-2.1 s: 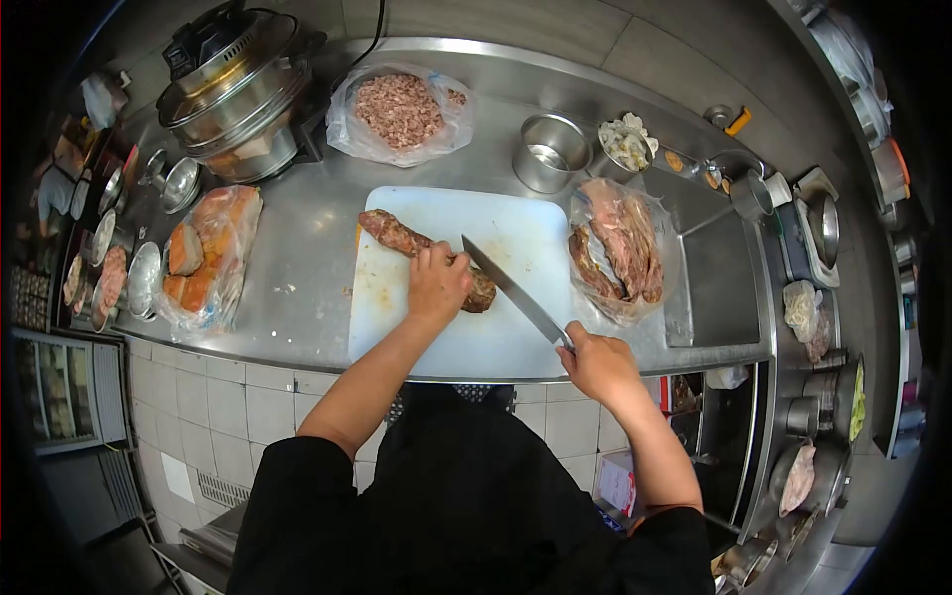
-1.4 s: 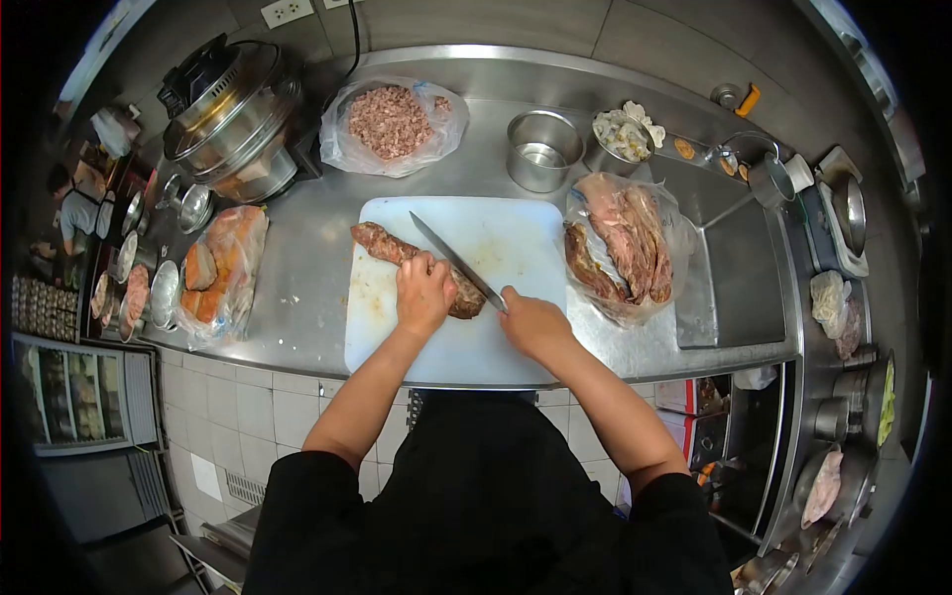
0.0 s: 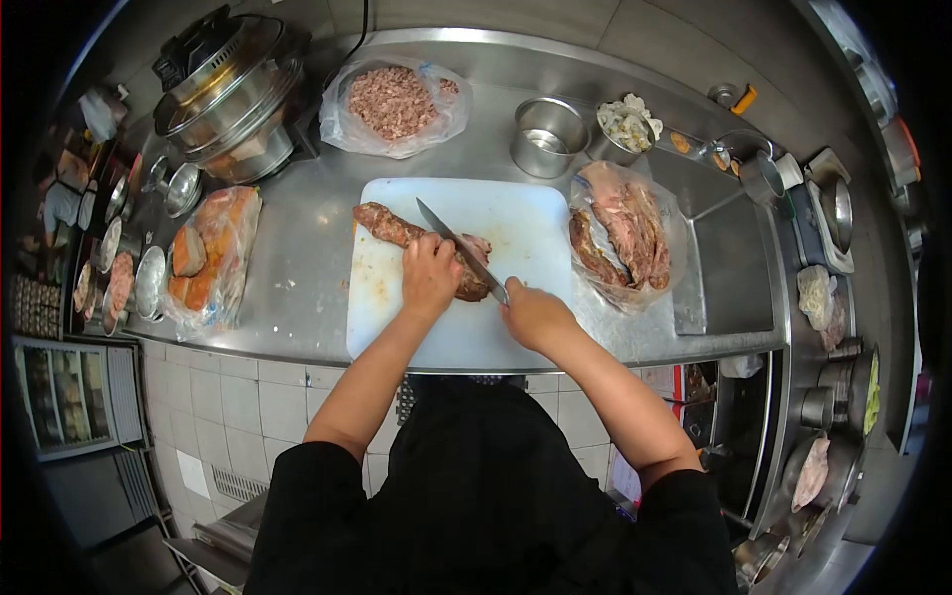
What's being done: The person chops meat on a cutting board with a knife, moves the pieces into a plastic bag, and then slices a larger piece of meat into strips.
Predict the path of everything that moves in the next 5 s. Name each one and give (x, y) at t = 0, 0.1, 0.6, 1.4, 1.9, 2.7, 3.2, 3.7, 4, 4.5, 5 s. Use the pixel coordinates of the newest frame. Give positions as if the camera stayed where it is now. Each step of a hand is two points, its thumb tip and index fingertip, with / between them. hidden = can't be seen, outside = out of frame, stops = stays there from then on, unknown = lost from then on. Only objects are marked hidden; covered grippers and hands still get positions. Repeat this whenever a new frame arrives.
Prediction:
steel cleaver: (484, 268) (485, 271) (486, 268) (486, 276) (468, 236) (446, 245) (444, 246) (463, 266) (457, 262) (441, 251) (442, 241)
left hand: (453, 261)/(451, 245) (452, 261)/(449, 246) (440, 257)/(437, 242) (440, 258)/(436, 242) (437, 255)/(433, 246) (446, 262)/(438, 247) (434, 261)/(430, 247) (435, 264)/(429, 248) stops

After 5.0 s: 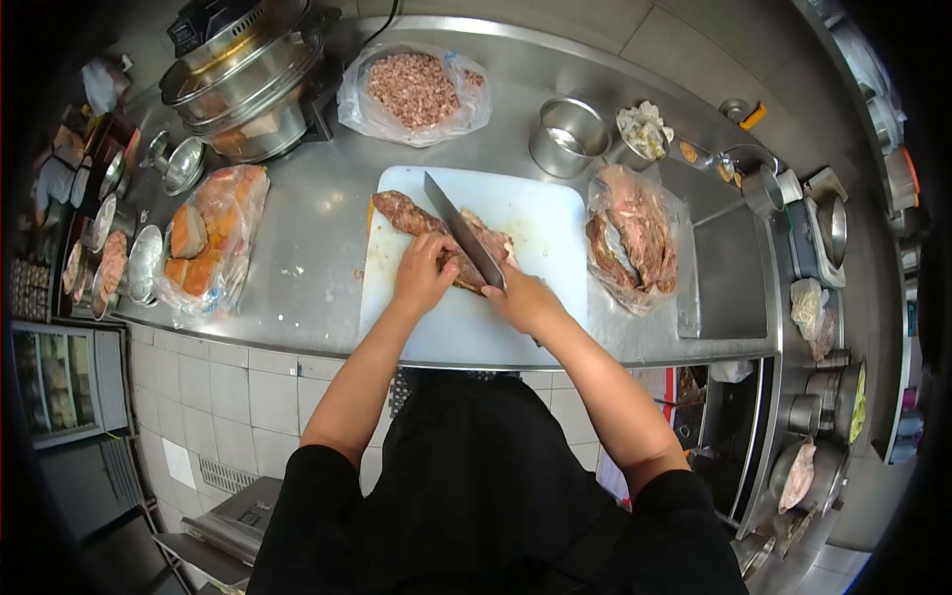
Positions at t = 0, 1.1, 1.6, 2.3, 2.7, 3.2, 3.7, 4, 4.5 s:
steel cleaver: (466, 234) (451, 229) (464, 235) (521, 256) (476, 260) (491, 273) (568, 268) stops
long piece of browned meat: (424, 229) (420, 226) (419, 230) (414, 221) (410, 242) (415, 218) (413, 214) (349, 216) (345, 269)
left hand: (454, 263)/(449, 247) (455, 264)/(451, 245) (449, 267)/(443, 253) (465, 261)/(434, 238) (417, 293)/(401, 276) (419, 297)/(405, 284) (405, 214)/(420, 205) (351, 232)/(341, 215) (381, 277)/(361, 254)
right hand: (489, 285)/(503, 269) (473, 285)/(491, 275) (487, 289)/(498, 266) (543, 327)/(548, 322) (519, 329)/(531, 315) (528, 337)/(538, 330) (573, 331)/(578, 332) stops

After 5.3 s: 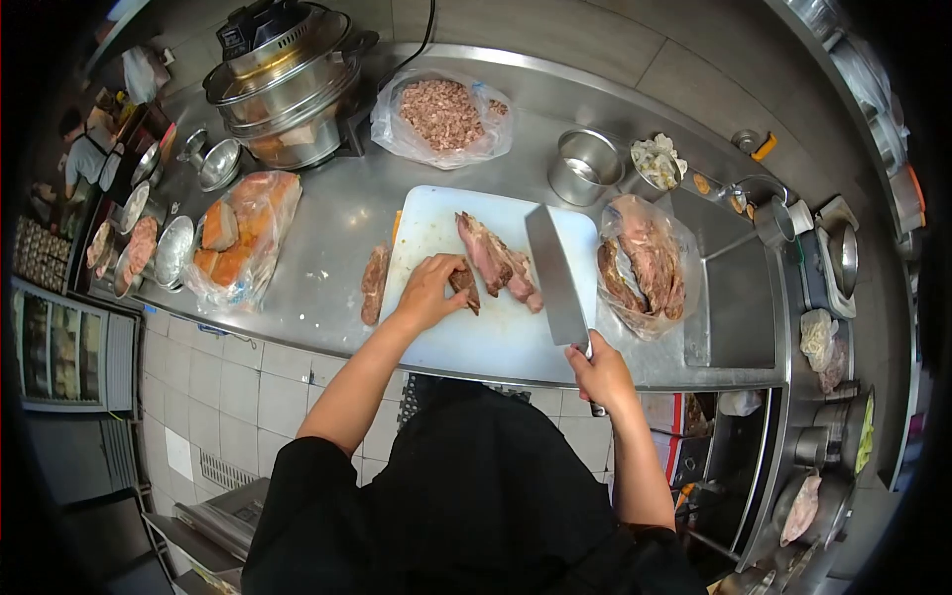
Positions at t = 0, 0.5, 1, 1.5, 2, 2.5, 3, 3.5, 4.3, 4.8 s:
steel cleaver: (556, 278) (493, 301) (470, 267) (486, 276) (464, 254) (477, 278) (450, 236) (475, 278) (538, 206) (578, 274)
sliced portion of cooked meat: (463, 286) (464, 287) (464, 286) (465, 286) (464, 289) (464, 291) (462, 289) (460, 289) (469, 276) (487, 276)
left hand: (460, 294)/(461, 265) (464, 294)/(460, 267) (464, 292)/(460, 264) (460, 289)/(455, 269) (462, 291)/(458, 271) (459, 289)/(454, 273) (460, 290)/(456, 273) (454, 288)/(451, 276) (447, 275)/(443, 259) (512, 323)/(510, 268)
right hand: (568, 351)/(576, 352) (524, 365)/(543, 359) (495, 321)/(505, 319) (518, 334)/(530, 327) (489, 309)/(500, 304) (512, 334)/(526, 332) (476, 295)/(485, 286) (513, 332)/(525, 324) (536, 279)/(535, 280) (579, 331)/(585, 331)

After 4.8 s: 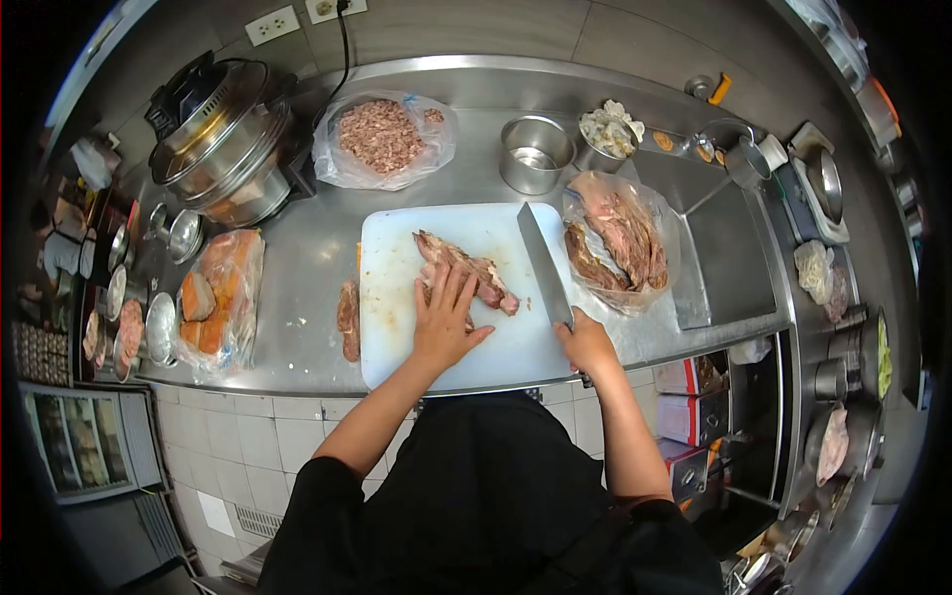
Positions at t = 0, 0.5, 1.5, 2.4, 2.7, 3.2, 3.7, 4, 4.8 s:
steel cleaver: (546, 268) (544, 267) (538, 267) (541, 266) (542, 267) (541, 267) (541, 267) (543, 268) (510, 256)
left hand: (489, 331)/(474, 278) (465, 277)/(456, 233) (468, 282)/(466, 256) (502, 286)/(510, 279) (470, 260)/(477, 251) (470, 271)/(474, 259) (491, 322)/(504, 304) (496, 288)/(507, 271) (498, 282)/(498, 276)
right hand: (558, 326)/(565, 322) (558, 325)/(567, 322) (558, 330)/(566, 325) (561, 327)/(566, 322) (561, 326)/(566, 321) (560, 325)/(566, 319) (560, 327)/(566, 321) (562, 331)/(569, 328) (535, 309)/(548, 307)

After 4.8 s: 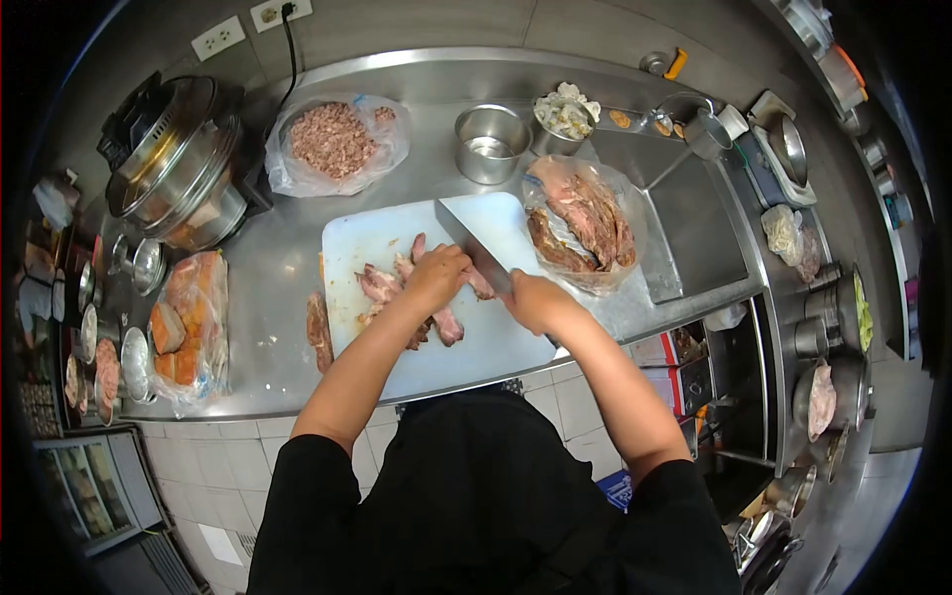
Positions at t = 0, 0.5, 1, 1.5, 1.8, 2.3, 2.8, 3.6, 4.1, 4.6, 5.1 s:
steel cleaver: (474, 250) (464, 246) (452, 233) (473, 233) (477, 246) (474, 249) (449, 234) (460, 244) (450, 234) (480, 232) (488, 258)
left hand: (465, 277)/(464, 271) (464, 280)/(461, 274) (459, 274)/(458, 275) (414, 237)/(412, 232) (431, 252)/(420, 244) (439, 270)/(446, 261) (455, 275)/(458, 268) (461, 275)/(458, 275) (461, 275)/(459, 274) (437, 255)/(443, 249) (435, 308)/(453, 297)
right hand: (505, 301)/(518, 297) (493, 295)/(503, 286) (481, 279)/(494, 275) (496, 292)/(504, 286) (499, 300)/(509, 286) (504, 301)/(513, 292) (483, 284)/(492, 278) (490, 294)/(501, 286) (483, 281)/(492, 271) (503, 284)/(513, 283) (507, 306)/(513, 306)

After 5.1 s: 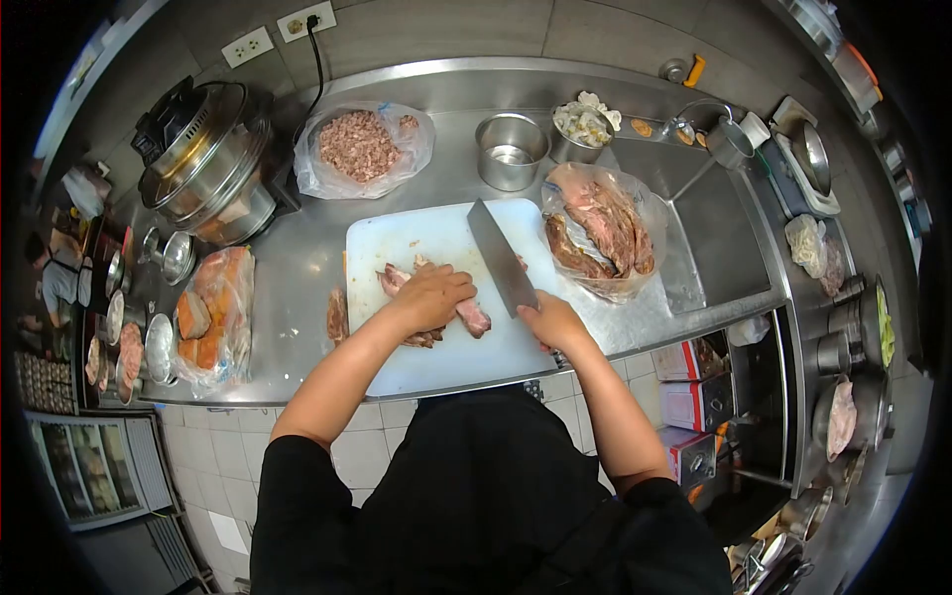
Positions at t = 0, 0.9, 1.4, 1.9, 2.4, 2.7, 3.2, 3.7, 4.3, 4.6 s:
steel cleaver: (503, 260) (496, 257) (483, 250) (476, 252) (470, 236) (466, 233) (465, 232) (463, 251) (451, 233) (446, 238)
left hand: (451, 307)/(468, 298) (459, 283)/(473, 270) (462, 280)/(474, 268) (462, 280)/(471, 268) (464, 283)/(471, 273) (466, 281)/(470, 270) (464, 281)/(466, 273) (450, 268)/(454, 259) stops
right hand: (520, 308)/(527, 308) (525, 311)/(535, 309) (508, 296)/(521, 299) (499, 299)/(514, 297) (491, 281)/(508, 278) (489, 281)/(501, 275) (490, 278)/(501, 263) (490, 295)/(500, 292) (480, 269)/(490, 266) (476, 275)/(489, 270)

